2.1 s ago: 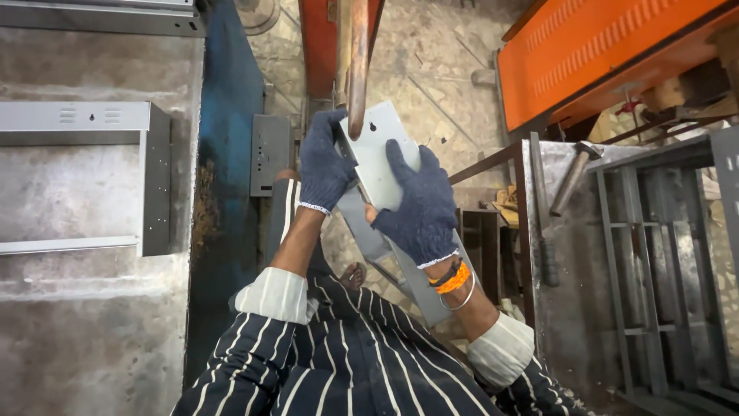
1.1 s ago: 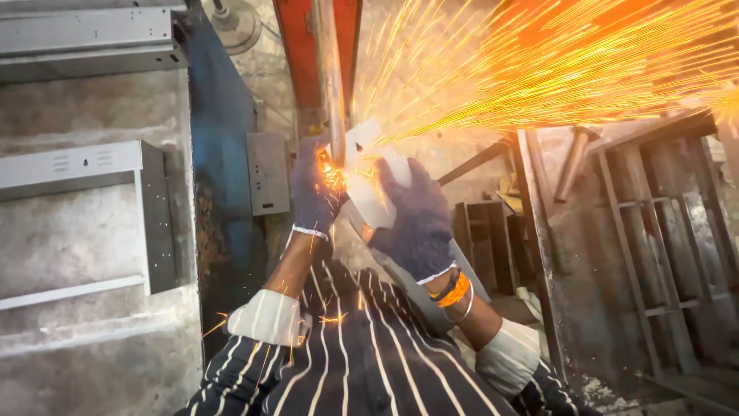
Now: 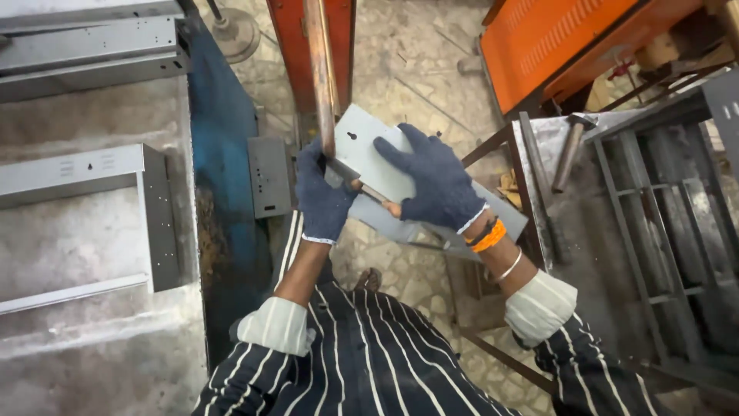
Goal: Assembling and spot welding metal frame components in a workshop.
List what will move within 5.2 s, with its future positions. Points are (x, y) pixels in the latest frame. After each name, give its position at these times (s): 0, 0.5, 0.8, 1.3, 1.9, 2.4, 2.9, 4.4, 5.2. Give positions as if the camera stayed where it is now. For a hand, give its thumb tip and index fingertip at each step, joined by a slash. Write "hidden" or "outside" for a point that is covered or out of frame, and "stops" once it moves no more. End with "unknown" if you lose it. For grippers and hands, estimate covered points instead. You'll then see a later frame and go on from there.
grey sheet-metal frame: (416, 191) (423, 179) (416, 184) (398, 211) (409, 235) (440, 264) (451, 236) (441, 262) (405, 260)
small flat metal strips: hidden hidden hidden hidden hidden hidden (360, 178) (308, 155) (465, 201)
left hand: (365, 177)/(323, 142) (375, 179)/(326, 149) (366, 176)/(323, 138) (361, 186)/(331, 136) (370, 215)/(346, 165) (356, 210)/(361, 195) (350, 190)/(353, 196) (284, 203)/(304, 183) (451, 196)/(442, 218)
right hand: (389, 206)/(378, 143) (401, 200)/(379, 142) (390, 199)/(382, 136) (376, 217)/(403, 143) (370, 228)/(420, 163) (402, 253)/(445, 187) (535, 298)/(614, 205) (504, 306)/(522, 298) (483, 294)/(488, 284)

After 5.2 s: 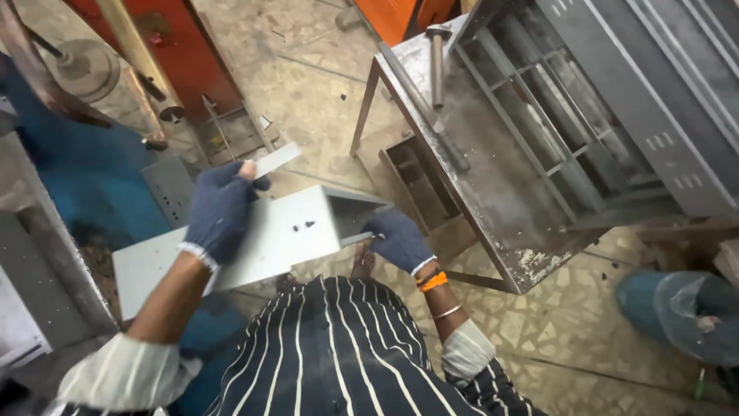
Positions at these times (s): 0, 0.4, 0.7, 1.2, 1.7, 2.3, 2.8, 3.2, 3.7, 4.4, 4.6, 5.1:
grey sheet-metal frame: (254, 243) (275, 228) (302, 207) (314, 196) (321, 195) (318, 201) (321, 202) (327, 202) (331, 204) (323, 204) (325, 201) (329, 204)
small flat metal strips: (275, 161) (310, 147) (324, 130) (313, 110) (320, 105) (305, 118) (305, 125) (324, 130) (324, 155) hidden hidden hidden
left hand: (250, 162)/(264, 186) (291, 151)/(300, 172) (306, 133)/(313, 148) (294, 118)/(306, 132) (302, 113)/(314, 130) (289, 130)/(299, 144) (288, 135)/(297, 148) (310, 139)/(320, 154) (330, 155)/(321, 135) (304, 145)/(303, 142) (307, 143)/(303, 141) (312, 146)/(309, 145)
right hand: (367, 240)/(367, 228) (358, 233)/(375, 195) (365, 198)/(388, 161) (365, 177)/(387, 132) (363, 166)/(389, 130) (361, 173)/(387, 134) (363, 175)/(382, 138) (414, 158)/(424, 113) (390, 132)/(391, 122) (381, 151)/(380, 132) (380, 154)/(385, 121) (389, 140)/(380, 125)

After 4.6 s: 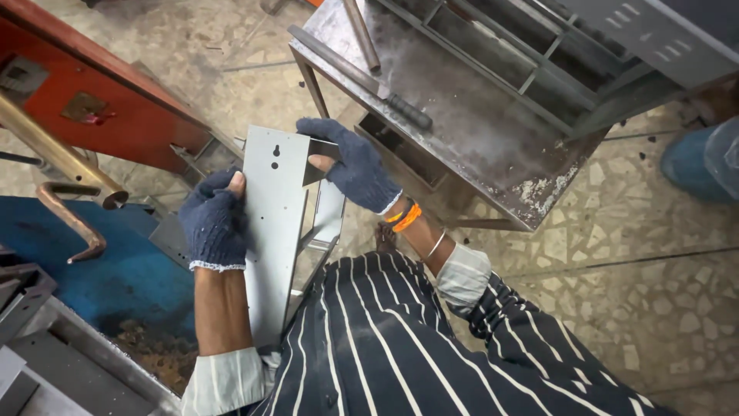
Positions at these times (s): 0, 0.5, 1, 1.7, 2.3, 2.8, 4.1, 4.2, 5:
grey sheet-metal frame: (279, 229) (285, 230) (267, 246) (191, 345) (108, 367) (105, 344) (115, 342) (119, 344) (106, 346)
left hand: (238, 175)/(235, 174) (244, 177)/(242, 177) (227, 191)/(225, 192) (123, 319)/(129, 321) (39, 324)/(39, 324) (32, 310)/(27, 312) (34, 316)/(37, 318) (33, 316)/(32, 318) (39, 316)/(39, 319)
right hand: (312, 160)/(303, 124) (315, 143)/(300, 128) (290, 149)/(274, 134) (174, 258)/(153, 252) (88, 257)/(64, 248) (83, 238)/(61, 231) (102, 236)/(82, 230) (103, 236)/(84, 231) (106, 289)/(60, 243)

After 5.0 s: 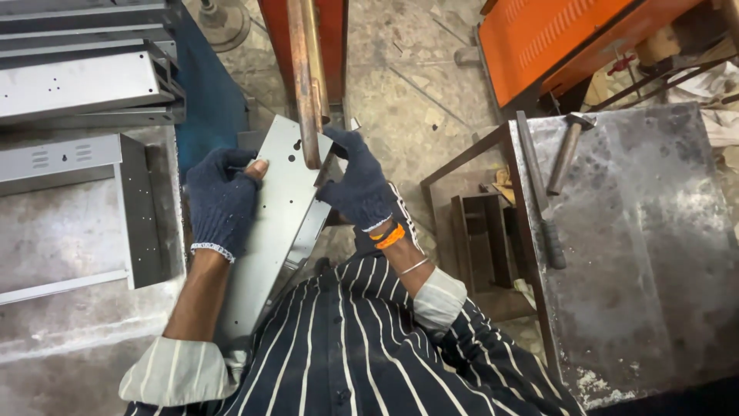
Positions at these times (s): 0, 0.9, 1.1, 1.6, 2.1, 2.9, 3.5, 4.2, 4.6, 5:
grey sheet-metal frame: (275, 225) (274, 221) (244, 224) (204, 210) (222, 224) (312, 304) (408, 252) (641, 311) (695, 265) (696, 203)
small flat metal strips: hidden hidden hidden hidden hidden (370, 237) (524, 240) (596, 99) (613, 118) (614, 133)
left hand: (261, 164)/(251, 163) (261, 153)/(254, 156) (255, 155)/(248, 149) (243, 134)/(235, 131) (242, 148)/(235, 152) (378, 252)/(369, 222) (523, 253)/(502, 248) (598, 109)/(580, 119) (609, 117)/(598, 123) (614, 130)/(601, 137)
right hand: (311, 186)/(325, 131) (319, 182)/(332, 128) (305, 190)/(328, 140) (318, 193)/(318, 148) (324, 193)/(321, 160) (391, 247)/(391, 238) (469, 322)/(481, 317) (659, 263)/(685, 267) (717, 197)/outside (703, 155)/(735, 143)

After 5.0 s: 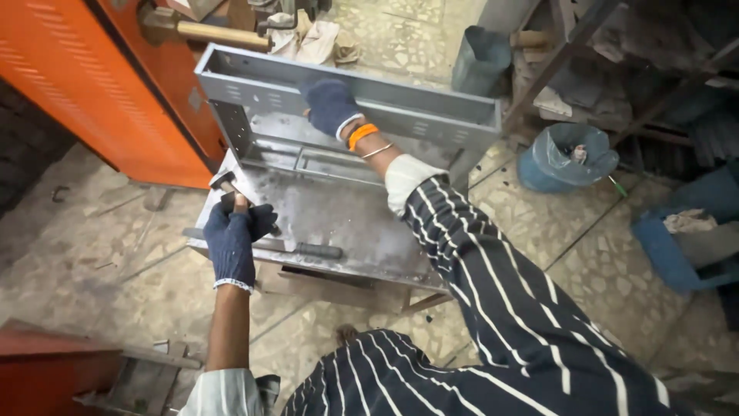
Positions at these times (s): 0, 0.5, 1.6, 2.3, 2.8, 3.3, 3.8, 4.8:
grey sheet-metal frame: (346, 125) (359, 107) (293, 168) stops
small flat metal strips: (242, 192) (259, 193) (251, 210) (187, 413) outside hidden hidden outside
left hand: (237, 196)/(245, 198) (259, 192)/(262, 194) (256, 202)/(258, 213) (192, 397)/(200, 393) outside outside outside outside
right hand: (304, 114)/(302, 91) (341, 110)/(349, 86) (298, 138)/(294, 106) (211, 366)/(184, 356) outside outside outside outside

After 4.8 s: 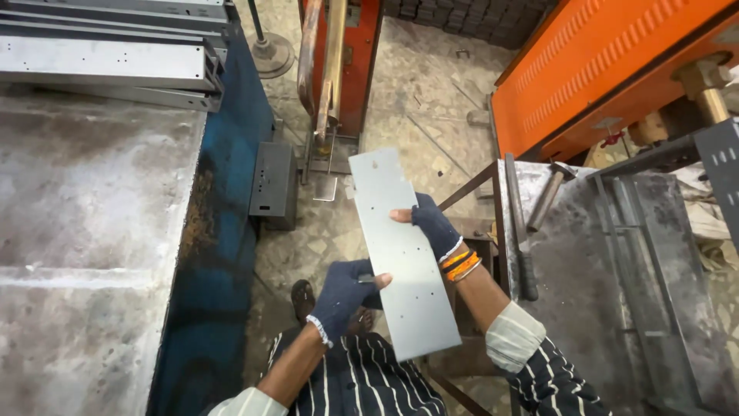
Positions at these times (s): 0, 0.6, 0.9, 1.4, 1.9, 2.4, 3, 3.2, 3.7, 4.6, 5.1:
grey sheet-metal frame: (402, 254) (348, 212) (336, 200) (312, 180) (315, 179) (314, 174) (317, 173) (318, 175) (323, 180) (323, 187) (336, 193)
small flat metal strips: (366, 278) (322, 240) (327, 237) (277, 190) (279, 124) (272, 119) (279, 119) (279, 121) hidden hidden hidden
left hand: (387, 278)/(386, 275) (343, 235)/(343, 236) (345, 237)/(345, 234) (284, 173)/(302, 175) (277, 129)/(278, 122) (283, 118)/(281, 111) (290, 120)/(299, 106) (290, 118)/(299, 106) (310, 122)/(311, 109) (310, 119)/(314, 95) (307, 120)/(310, 100)
right hand: (394, 214)/(383, 203) (351, 170)/(342, 167) (335, 171)/(374, 131) (315, 186)/(329, 120) (310, 187)/(327, 120) (314, 188)/(328, 123) (313, 186)/(326, 121) (313, 185)/(326, 121) (312, 186)/(328, 118) (305, 176)/(335, 118) (314, 182)/(340, 116)

